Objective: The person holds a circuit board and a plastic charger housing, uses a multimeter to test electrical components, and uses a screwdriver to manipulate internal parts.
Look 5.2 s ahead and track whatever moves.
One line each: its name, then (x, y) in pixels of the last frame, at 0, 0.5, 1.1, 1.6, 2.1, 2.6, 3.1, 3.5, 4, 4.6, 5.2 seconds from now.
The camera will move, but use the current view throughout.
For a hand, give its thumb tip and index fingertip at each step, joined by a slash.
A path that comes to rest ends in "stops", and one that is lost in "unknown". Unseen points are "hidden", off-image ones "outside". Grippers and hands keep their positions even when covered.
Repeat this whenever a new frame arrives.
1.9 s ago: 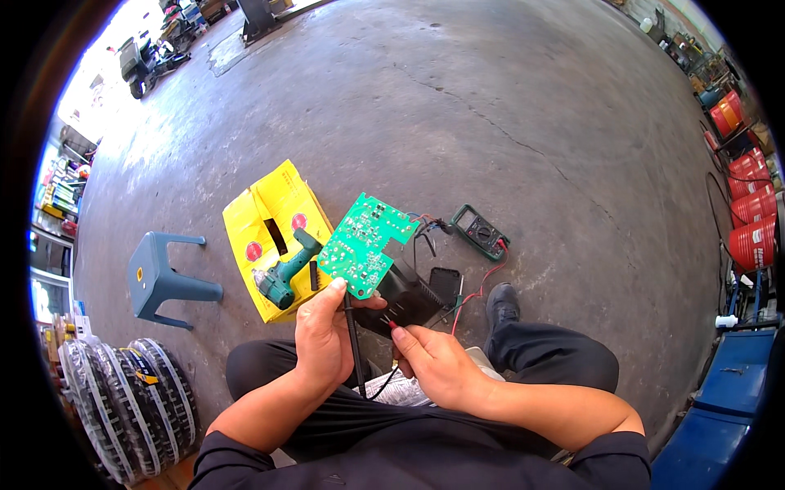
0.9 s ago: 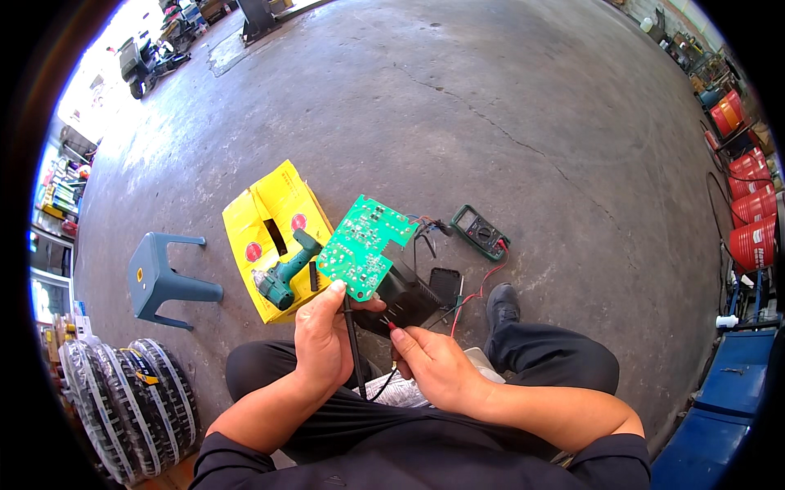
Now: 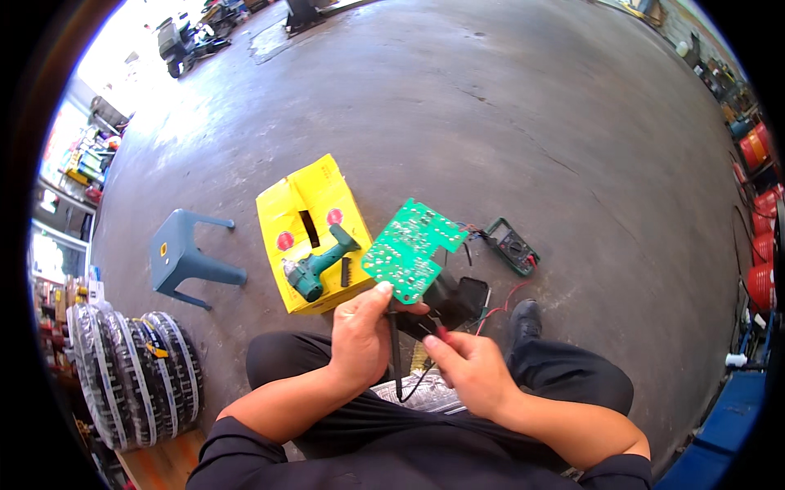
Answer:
green circuit board: (411, 249) (439, 266) (444, 264) (442, 264) (445, 267) (439, 272) (396, 237) stops
black plastic charger housing: (442, 306) (454, 344) (458, 362) (445, 353) (444, 359) (432, 351) (438, 314) stops
red multimeter probe: (443, 333) (503, 293) (509, 298) (504, 311) (501, 322) (497, 329) (432, 344) (427, 340) stops
black multimeter probe: (396, 355) (414, 365) (404, 369) (402, 369) (401, 368) (392, 361) (384, 354) (383, 356) (380, 342) stops
left hand: (383, 286)/(410, 292) (413, 306)/(439, 321) (423, 307)/(438, 321) (419, 310)/(426, 334) (415, 304)/(426, 329) (403, 300)/(416, 325) (373, 274)/(396, 297) (374, 276)/(395, 299) (369, 276)/(389, 294) (368, 278)/(387, 297) (367, 279)/(387, 302)
right hand: (432, 337)/(439, 365) (458, 297)/(462, 283) (462, 303)/(470, 284) (456, 311)/(465, 288) (452, 321)/(465, 302) (451, 328)/(462, 312) (440, 351)/(435, 363) (436, 346)/(432, 362) stops

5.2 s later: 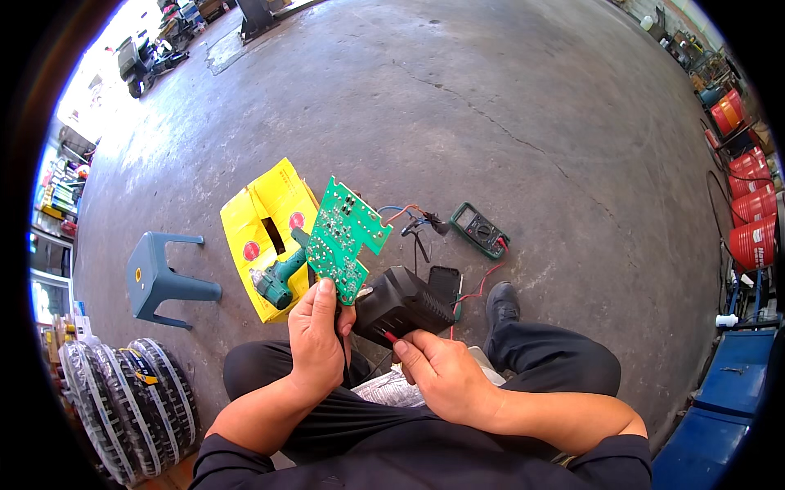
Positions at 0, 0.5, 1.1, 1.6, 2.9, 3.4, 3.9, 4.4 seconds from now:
left hand: (322, 281)/(344, 302) (322, 279)/(345, 298) (325, 281)/(348, 298) (325, 279)/(350, 297) (327, 277)/(355, 290) (326, 280)/(352, 295) stops

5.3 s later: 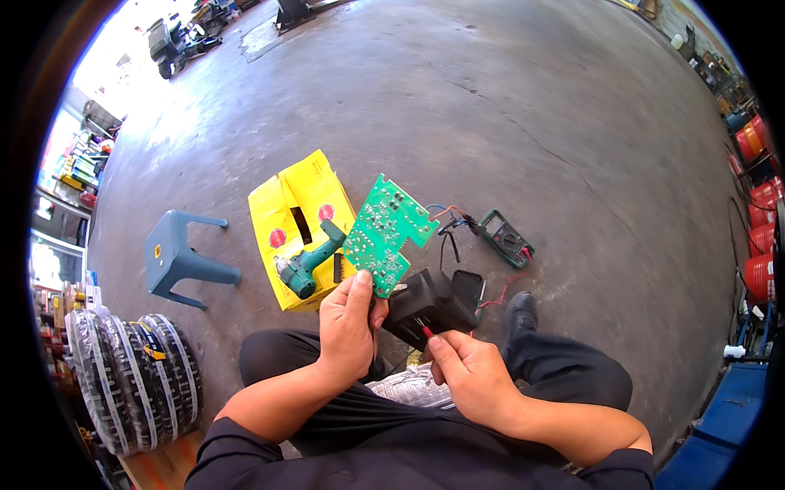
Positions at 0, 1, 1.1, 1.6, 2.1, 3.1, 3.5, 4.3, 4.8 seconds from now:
green circuit board: (386, 233) (387, 232) (387, 232) (390, 232) (391, 232) (380, 238) (386, 235) (402, 244) (409, 250)
red multimeter probe: (428, 332) (428, 331) (428, 331) (427, 361) (412, 350) (435, 339) (439, 345) (429, 357) (423, 360)
black multimeter probe: (374, 342) hidden hidden (376, 356) (376, 349) (395, 348) (391, 351) stops

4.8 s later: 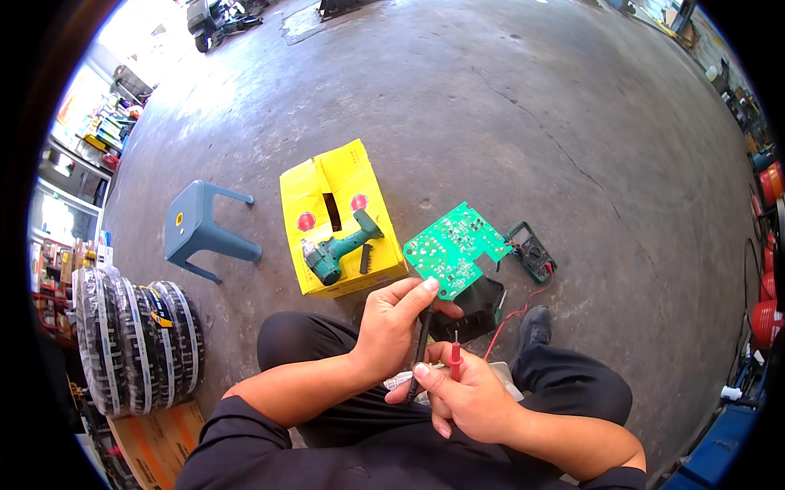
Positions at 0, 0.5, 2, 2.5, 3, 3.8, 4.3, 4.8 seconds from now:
green circuit board: (454, 250) (445, 237) stops
red multimeter probe: (455, 360) (462, 344) (447, 326) (447, 326) (447, 326) (458, 327) stops
right hand: (423, 364)/(414, 372) (455, 350)/(443, 380) (451, 329)/(444, 368) (451, 329)/(445, 368) (451, 329)/(444, 369) (458, 329)/(452, 370) (458, 324)/(450, 358) (457, 325)/(449, 359)

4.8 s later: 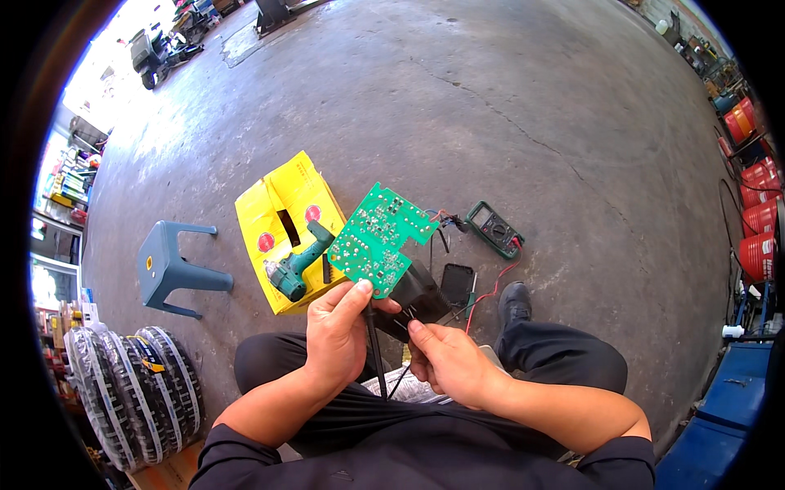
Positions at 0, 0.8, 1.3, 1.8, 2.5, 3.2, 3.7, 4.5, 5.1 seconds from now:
green circuit board: (379, 238) (380, 238) (390, 244) (418, 262) (454, 266) (452, 304) stops
black plastic charger housing: (415, 300) (414, 299) (421, 301) (432, 320) (398, 304) (395, 335) (400, 337) (393, 335) (391, 337)
red multimeter probe: (412, 318) (412, 319) (427, 339) (495, 275) (516, 271) (524, 316) stops
black multimeter probe: (376, 350) (376, 349) (397, 340) (495, 251) (509, 264) (520, 294) stops
right hand: (413, 321)/(414, 356) (414, 321)/(414, 356) (391, 350)/(394, 354) (462, 266)/(457, 300) (480, 270)/(469, 287) (478, 306)/(473, 330) (483, 308)/(476, 336) (483, 306)/(469, 328) (482, 305)/(466, 327)

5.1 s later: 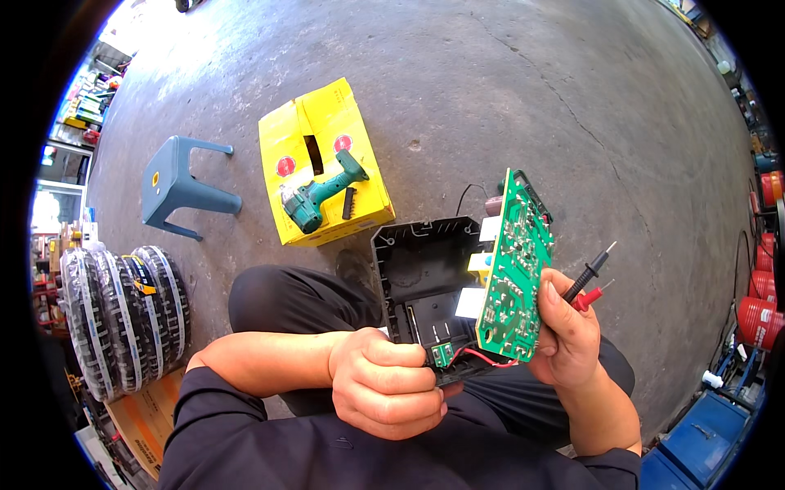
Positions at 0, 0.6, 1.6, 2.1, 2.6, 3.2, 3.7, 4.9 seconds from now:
green circuit board: (514, 269) (508, 266) (492, 258) (499, 270) (532, 266) (526, 270) (518, 268) (507, 259)
black plastic charger housing: (429, 294) (428, 297) (428, 297) (430, 295) (452, 292) stops
red multimeter probe: (587, 298) (587, 295) (560, 287) hidden hidden hidden hidden (524, 314)
black multimeter probe: (587, 274) (588, 273) (567, 271) hidden hidden (536, 299) (535, 304) (537, 293)
left hand: (444, 376)/(434, 403) (444, 377)/(435, 407) (441, 374)/(440, 408) (443, 373)/(440, 408) (383, 382)/(353, 279) (391, 223)/(444, 248) (438, 266)/(459, 273) (427, 256)/(455, 265)
right hand: (545, 281)/(522, 301) (543, 278)/(526, 299) (528, 269)/(506, 287) (513, 296)/(457, 337) (468, 347)/(449, 313) (469, 340)/(471, 328) (472, 333)/(475, 314) (482, 318)/(478, 313)

